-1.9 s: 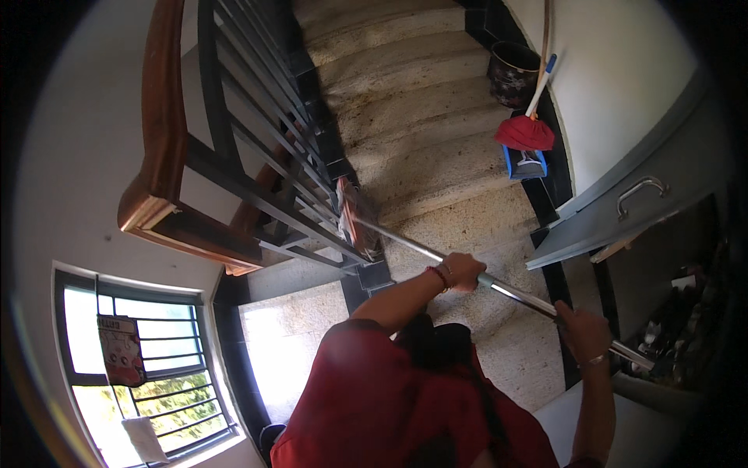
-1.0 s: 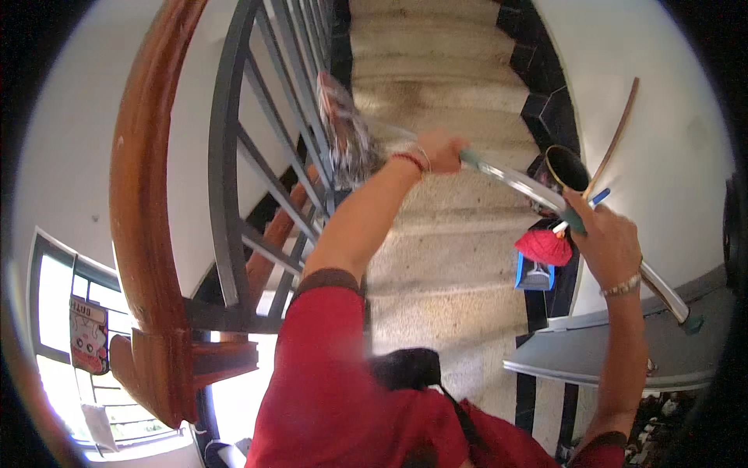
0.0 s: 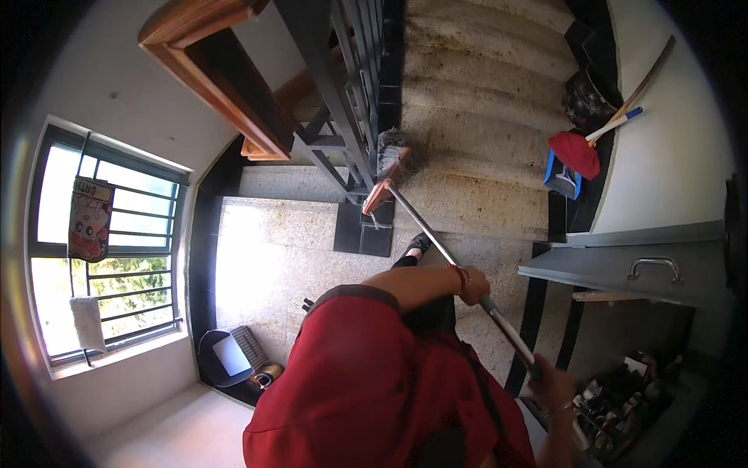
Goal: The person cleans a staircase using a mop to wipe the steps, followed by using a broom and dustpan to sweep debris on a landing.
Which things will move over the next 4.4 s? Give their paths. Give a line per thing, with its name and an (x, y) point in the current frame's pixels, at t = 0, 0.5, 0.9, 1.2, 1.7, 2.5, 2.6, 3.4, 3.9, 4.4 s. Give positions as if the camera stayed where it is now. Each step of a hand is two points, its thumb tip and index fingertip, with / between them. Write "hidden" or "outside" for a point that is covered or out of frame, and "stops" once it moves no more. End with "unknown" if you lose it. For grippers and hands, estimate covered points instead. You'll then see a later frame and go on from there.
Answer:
gray string mop with metal handle: (442, 249) (381, 258) (368, 253) (395, 264) (519, 293) (528, 342) (524, 335) (533, 316) (405, 314) (354, 283)
left hand: (474, 295)/(478, 295) (389, 309)/(387, 308) (369, 309)/(372, 309) (389, 314)/(395, 316) (498, 334)/(503, 337) (509, 387)/(512, 385) (505, 372)/(509, 370) (521, 354)/(525, 348) (424, 365)/(434, 352) (397, 320)/(395, 312)
right hand: (534, 382)/(540, 360) (421, 387)/(424, 377) (385, 395)/(391, 387) (386, 403)/(404, 390) (463, 415)/(482, 405) (501, 452)/(509, 435) (506, 432)/(511, 417) (513, 406)/(521, 391) (453, 423)/(451, 401) (426, 379)/(424, 354)

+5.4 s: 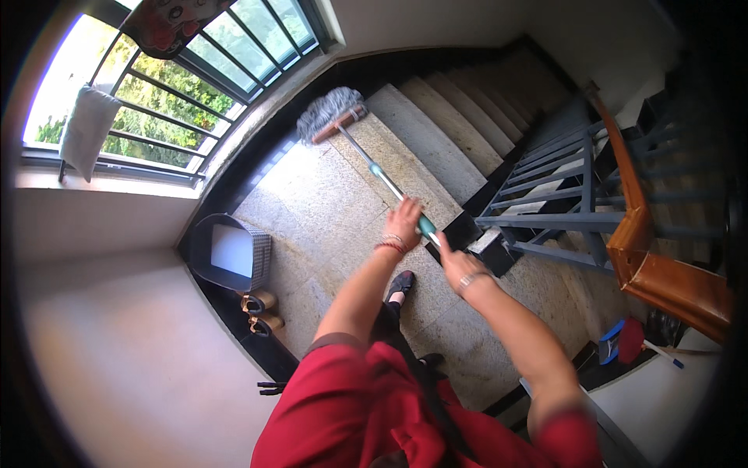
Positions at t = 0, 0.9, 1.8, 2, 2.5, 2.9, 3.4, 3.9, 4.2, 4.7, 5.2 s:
gray string mop with metal handle: (376, 171) (433, 323) (306, 136) (349, 102) (353, 105) (276, 155) (242, 187) (255, 167) (231, 170) (272, 114) (278, 112)
left hand: (414, 230)/(420, 209) (480, 375)/(485, 368) (378, 157)/(382, 153) (409, 138)/(415, 132) (442, 141)/(447, 138) (357, 152)/(365, 148) (297, 142)/(299, 131) (309, 129)/(321, 123) (283, 150)/(287, 142) (341, 70)/(339, 70) (324, 38)/(320, 48)
right hand: (449, 264)/(445, 236) (529, 417)/(528, 391) (389, 173)/(391, 153) (414, 163)/(426, 142) (516, 161)/(500, 130) (405, 123)/(391, 107) (301, 58)/(292, 73) (279, 79)/(265, 81) (301, 111)/(285, 109) outside/(338, 6) outside

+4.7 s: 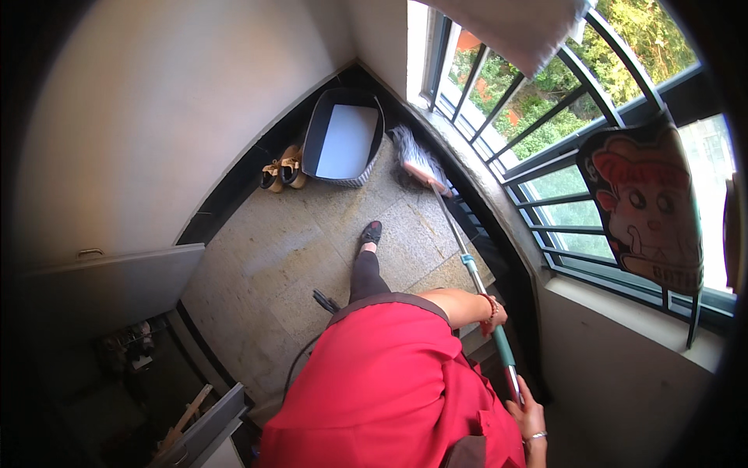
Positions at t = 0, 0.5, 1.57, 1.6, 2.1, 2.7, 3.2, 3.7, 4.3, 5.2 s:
gray string mop with metal handle: (467, 261) (453, 298) (190, 249) (191, 246) (206, 243) (209, 250) (198, 244) (178, 240) (185, 237) (198, 231)
houndstooth fabric storage basket: (344, 138) (344, 138) (344, 138) (344, 138) (339, 128) (347, 132) (371, 143) (364, 121) (346, 100) (322, 89)
left hand: (485, 336)/(490, 328) (512, 343)/(511, 328) (170, 262)/(167, 259) (166, 266)/(164, 262) (160, 290)/(160, 291) (151, 293)/(149, 290) (158, 299)/(159, 298) (150, 278)/(149, 277) (172, 281)/(168, 280) (188, 282)/(183, 278)
right hand: (510, 405)/(523, 379) (575, 380)/(568, 355) (337, 217)/(341, 216) (342, 213)/(345, 212) (357, 185)/(358, 185) (358, 192)/(355, 191) (413, 172)/(414, 172) (403, 113)/(407, 111) (384, 71)/(382, 70) (356, 91)/(352, 94)

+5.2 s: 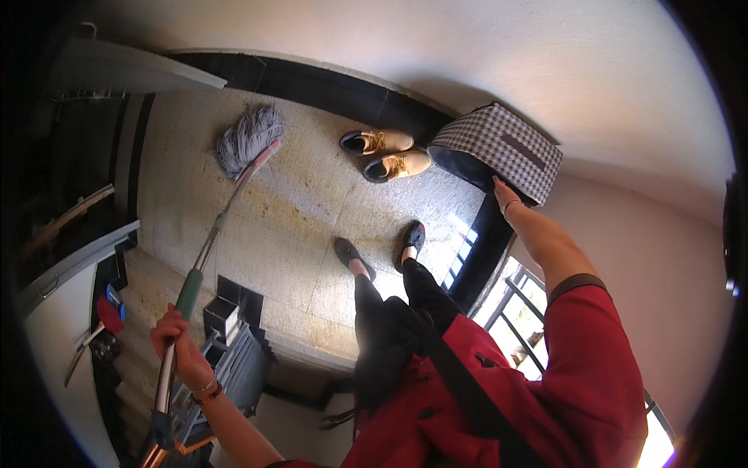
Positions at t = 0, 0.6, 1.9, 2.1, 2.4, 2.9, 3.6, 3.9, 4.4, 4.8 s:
gray string mop with metal handle: (220, 221) (223, 218) (230, 205) (236, 210) (275, 232) (302, 304) (407, 409) (440, 368) (405, 398) (441, 371)
left hand: (182, 335)/(178, 335) (180, 328)/(175, 329) (181, 307)/(176, 309) (184, 286)/(180, 288) (310, 266)/(307, 258) (337, 320)/(339, 315) (383, 437)/(384, 436) (394, 392)/(398, 392) (366, 438)/(366, 432) (393, 407)/(393, 403)
right hand: (506, 202)/(500, 192) (470, 205)/(476, 204) (507, 183)/(489, 186) (450, 212)/(439, 213) (416, 301)/(384, 294) (378, 406)/(369, 385) outside (386, 451)/(396, 443) outside (373, 458)/(381, 447)

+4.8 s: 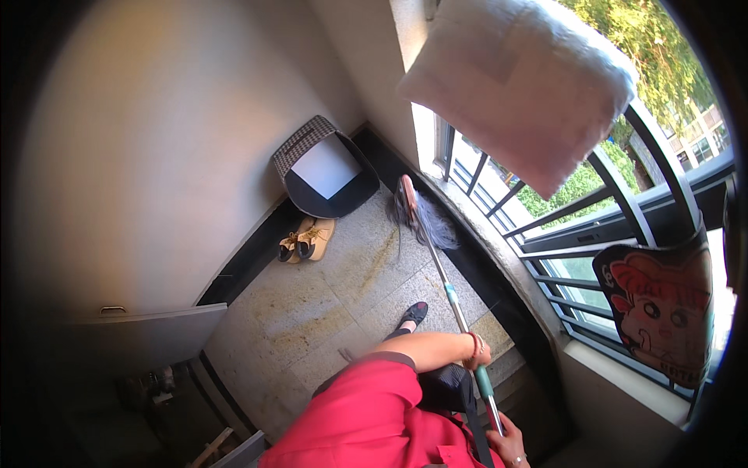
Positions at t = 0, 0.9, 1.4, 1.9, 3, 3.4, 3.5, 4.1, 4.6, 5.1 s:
gray string mop with metal handle: (450, 291) (449, 273) (468, 336) (358, 329) (241, 329) (242, 328) (241, 329) (259, 323) (277, 343) (231, 327)
houndstooth fabric storage basket: (325, 167) (325, 167) (325, 167) (325, 167) (331, 175) (325, 168) (330, 170) (343, 172) stops
left hand: (468, 366)/(471, 363) (496, 333)/(499, 335) (531, 372)/(531, 360) (446, 340)/(435, 331) (242, 331)/(238, 332) (247, 335)/(242, 336) (246, 335)/(240, 335) (284, 309)/(278, 310) (317, 325)/(319, 322) (263, 302)/(265, 304)
right hand: (488, 433)/(493, 414) (525, 398)/(532, 380) (568, 425)/(571, 411) (462, 382)/(453, 370) (334, 170)/(337, 174) (322, 150)/(325, 148) (327, 148)/(329, 147) (245, 251)/(260, 266) (299, 320)/(294, 314) (247, 303)/(241, 300)

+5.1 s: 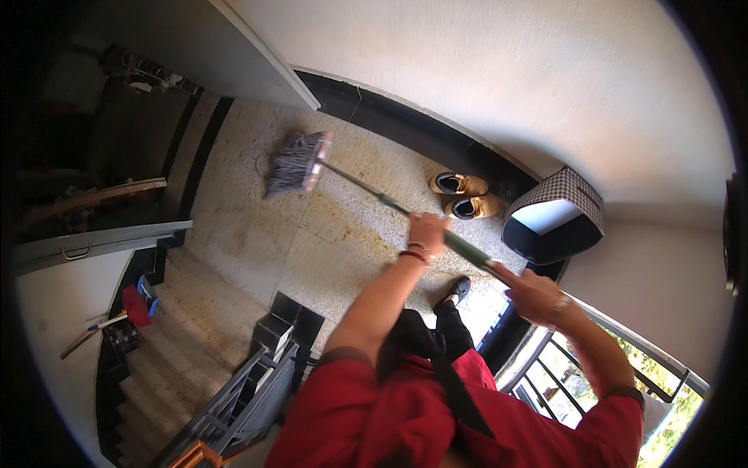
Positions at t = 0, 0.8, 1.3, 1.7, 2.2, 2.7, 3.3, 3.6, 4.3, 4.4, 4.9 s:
gray string mop with metal handle: (386, 200) (485, 234) (505, 228) (512, 216) (386, 156) (459, 287) (483, 292) (420, 228) (391, 214) (393, 213) (407, 218)
left hand: (445, 229)/(443, 232) (514, 294)/(520, 291) (537, 295)/(542, 293) (546, 280)/(550, 274) (429, 205)/(428, 188) (490, 353)/(493, 345) (506, 345)/(513, 336) (443, 263)/(442, 260) (418, 240)/(420, 238) (420, 241)/(421, 238) (427, 262)/(426, 259)
right hand: (510, 296)/(496, 267) (559, 363)/(558, 333) (573, 372)/(575, 341) (582, 350)/(585, 313) (486, 255)/(468, 222) (538, 400)/(538, 369) (561, 382)/(556, 360) (501, 315)/(493, 287) (483, 310)/(472, 274) (488, 308)/(477, 275) (496, 324)/(486, 293)

